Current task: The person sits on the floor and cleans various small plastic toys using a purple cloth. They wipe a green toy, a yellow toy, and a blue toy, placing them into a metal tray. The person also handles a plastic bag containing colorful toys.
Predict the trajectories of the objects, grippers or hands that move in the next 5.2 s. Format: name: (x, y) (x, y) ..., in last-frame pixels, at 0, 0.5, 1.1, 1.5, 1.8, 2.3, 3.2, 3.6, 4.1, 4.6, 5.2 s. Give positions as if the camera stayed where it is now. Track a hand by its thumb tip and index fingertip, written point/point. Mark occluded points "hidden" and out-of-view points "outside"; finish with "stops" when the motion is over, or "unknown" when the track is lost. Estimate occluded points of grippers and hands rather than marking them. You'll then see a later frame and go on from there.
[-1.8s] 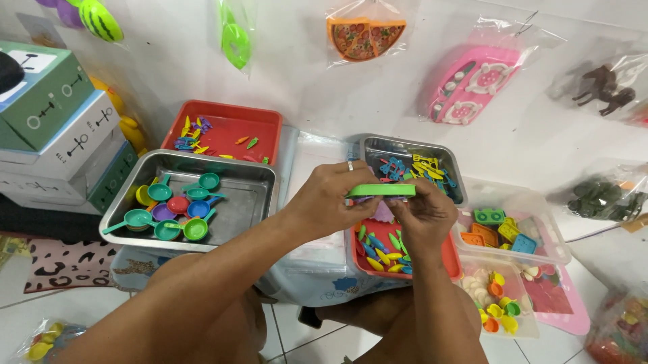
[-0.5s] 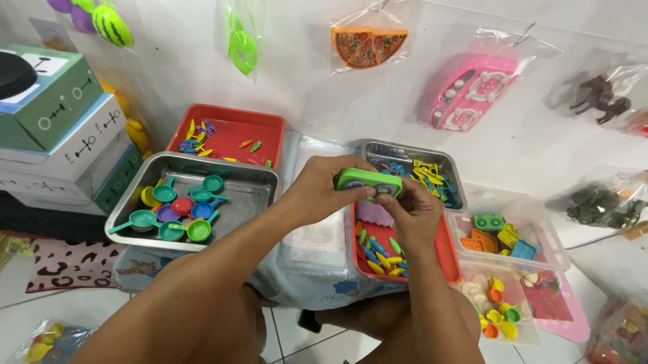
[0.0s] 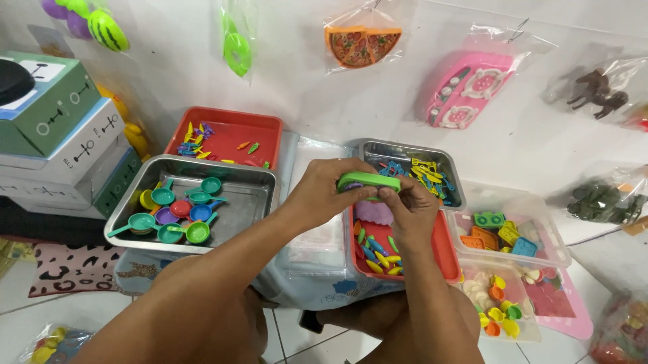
green toy stove: (369, 183) (380, 187) (372, 190) (385, 191) (376, 188) (375, 191) (367, 198) (368, 194) (362, 193) (366, 192) (363, 202)
left hand: (371, 193)/(376, 176) (376, 200)/(381, 177) (379, 208)/(382, 178) (373, 206)/(389, 182) (369, 201)/(384, 180) (370, 202)/(380, 187) (363, 206)/(377, 186) (366, 193)/(378, 175) (367, 198)/(375, 177) (365, 204)/(377, 184) (362, 213)/(376, 193)
right hand: (380, 191)/(387, 188) (385, 194)/(420, 170) (379, 195)/(391, 192) (388, 198)/(408, 180) (378, 196)/(390, 193) (380, 195)/(388, 196) (370, 207)/(381, 187) (372, 197)/(387, 173) (372, 191)/(375, 188) (373, 196)/(375, 202) (364, 213)/(372, 192)

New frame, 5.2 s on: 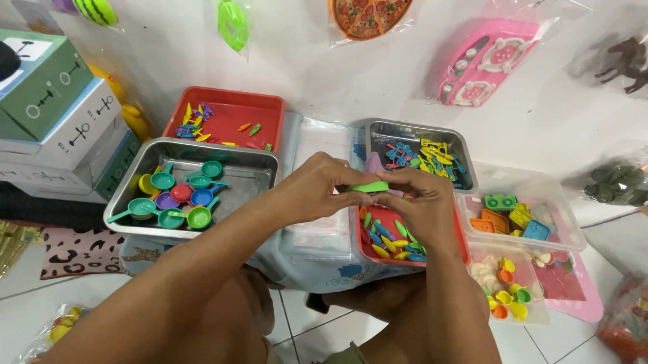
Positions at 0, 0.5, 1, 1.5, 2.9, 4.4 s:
green toy stove: (370, 187) (370, 184) (374, 177) (391, 181) (383, 181) (372, 186)
left hand: (369, 200)/(384, 177) (371, 196)/(386, 175) (377, 189)/(385, 155) (382, 184)/(385, 177) (387, 188)/(385, 176) (375, 192)/(383, 181)
right hand: (370, 198)/(379, 176) (372, 196)/(380, 174) (382, 179)/(400, 158) (388, 190)/(409, 176) (396, 198)/(422, 235) (379, 197)/(387, 176)

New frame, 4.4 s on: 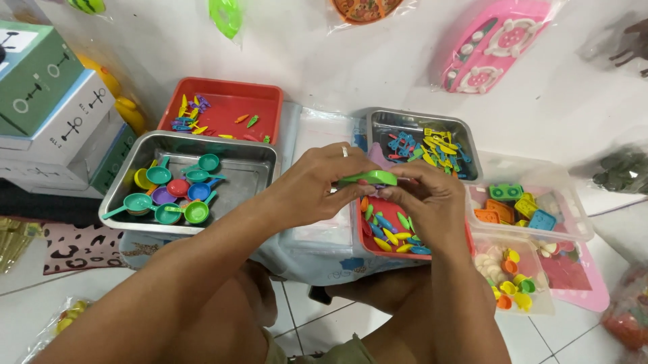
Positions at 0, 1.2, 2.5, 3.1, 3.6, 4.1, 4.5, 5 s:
left hand: (372, 186)/(380, 175) (378, 177)/(384, 166) (382, 173)/(385, 163) (387, 180)/(402, 160) (383, 185)/(399, 162) (387, 183)/(405, 165) (390, 180)/(407, 166) (391, 179)/(407, 161)
right hand: (378, 190)/(386, 168) (384, 184)/(397, 161) (395, 169)/(397, 167) (397, 175)/(424, 169) (389, 181)/(391, 167) (395, 181)/(396, 165) stops

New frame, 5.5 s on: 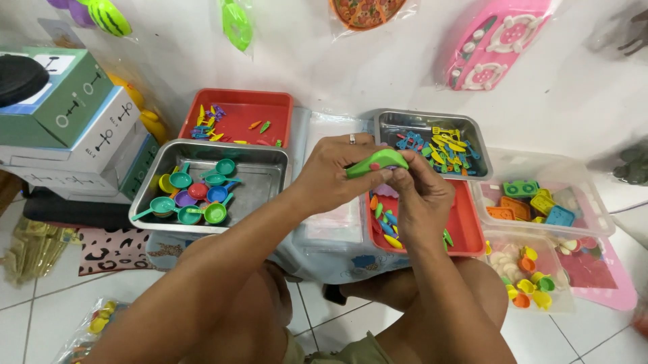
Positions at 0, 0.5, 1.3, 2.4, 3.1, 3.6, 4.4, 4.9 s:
green toy stove: (377, 163) (385, 170) (389, 166) (382, 163) (368, 165) (331, 135) (337, 141) (356, 146)
purple cloth: (385, 189) (385, 189) (385, 189) (385, 189) (385, 189) (381, 170) (396, 141) (392, 147)
left hand: (388, 173)/(398, 157) (393, 182)/(396, 160) (395, 178)/(399, 165) (390, 170)/(394, 156) (369, 166)/(368, 154) (334, 133)/(324, 127) (337, 141)/(328, 128) (352, 150)/(342, 141)
right hand: (397, 173)/(400, 155) (402, 185)/(417, 157) (403, 168)/(408, 165) (397, 168)/(413, 140) (376, 167)/(384, 150) (391, 168)/(400, 147) (430, 128)/(425, 130) (425, 134)/(419, 122)

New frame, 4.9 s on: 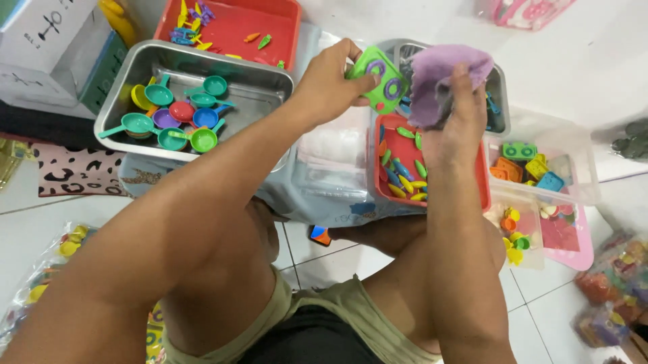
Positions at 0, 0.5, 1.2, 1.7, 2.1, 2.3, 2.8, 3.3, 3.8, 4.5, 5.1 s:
green toy stove: (380, 80) (391, 54) (393, 57) (406, 57) (387, 82) (389, 104) (411, 74) (406, 96) (424, 98) (442, 90) (428, 120)
purple cloth: (443, 81) (414, 50) (414, 69) (433, 72) (405, 80) (399, 88) (430, 84) (436, 89) (448, 79) (469, 83) (449, 105)
left hand: (374, 84)/(364, 71) (382, 56)/(394, 56) (375, 59)/(386, 60) (388, 65)/(399, 63) (388, 55)/(404, 83) (389, 78)/(393, 106) (385, 79)/(388, 72) (385, 111)/(381, 85) (404, 124)/(390, 104) (410, 113)/(401, 78) (406, 136)/(402, 68)
right hand: (469, 73)/(461, 59) (389, 100)/(404, 47) (392, 108)/(405, 62) (403, 107)/(412, 76) (373, 113)/(396, 80) (370, 113)/(404, 59) (414, 115)/(421, 64) (422, 99)/(435, 80) (422, 97)/(416, 108) (473, 90)/(443, 110) (434, 97)/(426, 130)

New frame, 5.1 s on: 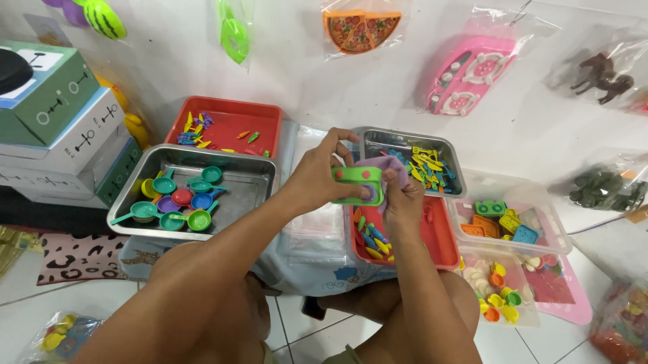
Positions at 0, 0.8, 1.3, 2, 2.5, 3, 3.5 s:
green toy stove: (357, 186) (352, 166) (344, 172) (321, 190) stops
purple cloth: (387, 174) (379, 169) (409, 165) (406, 164) (376, 168) (351, 174) (348, 170)
left hand: (367, 198)/(357, 150) (350, 156)/(349, 152) (349, 160)/(339, 155) (318, 191)/(326, 180) (339, 162)/(347, 163) (351, 173)/(346, 166) (350, 154)/(347, 150)
right hand: (386, 168)/(385, 192) (361, 176)/(368, 189) (422, 158)/(413, 168) (415, 160)/(408, 172) (383, 168)/(381, 174) (358, 185)/(360, 173) (377, 175)/(374, 174)

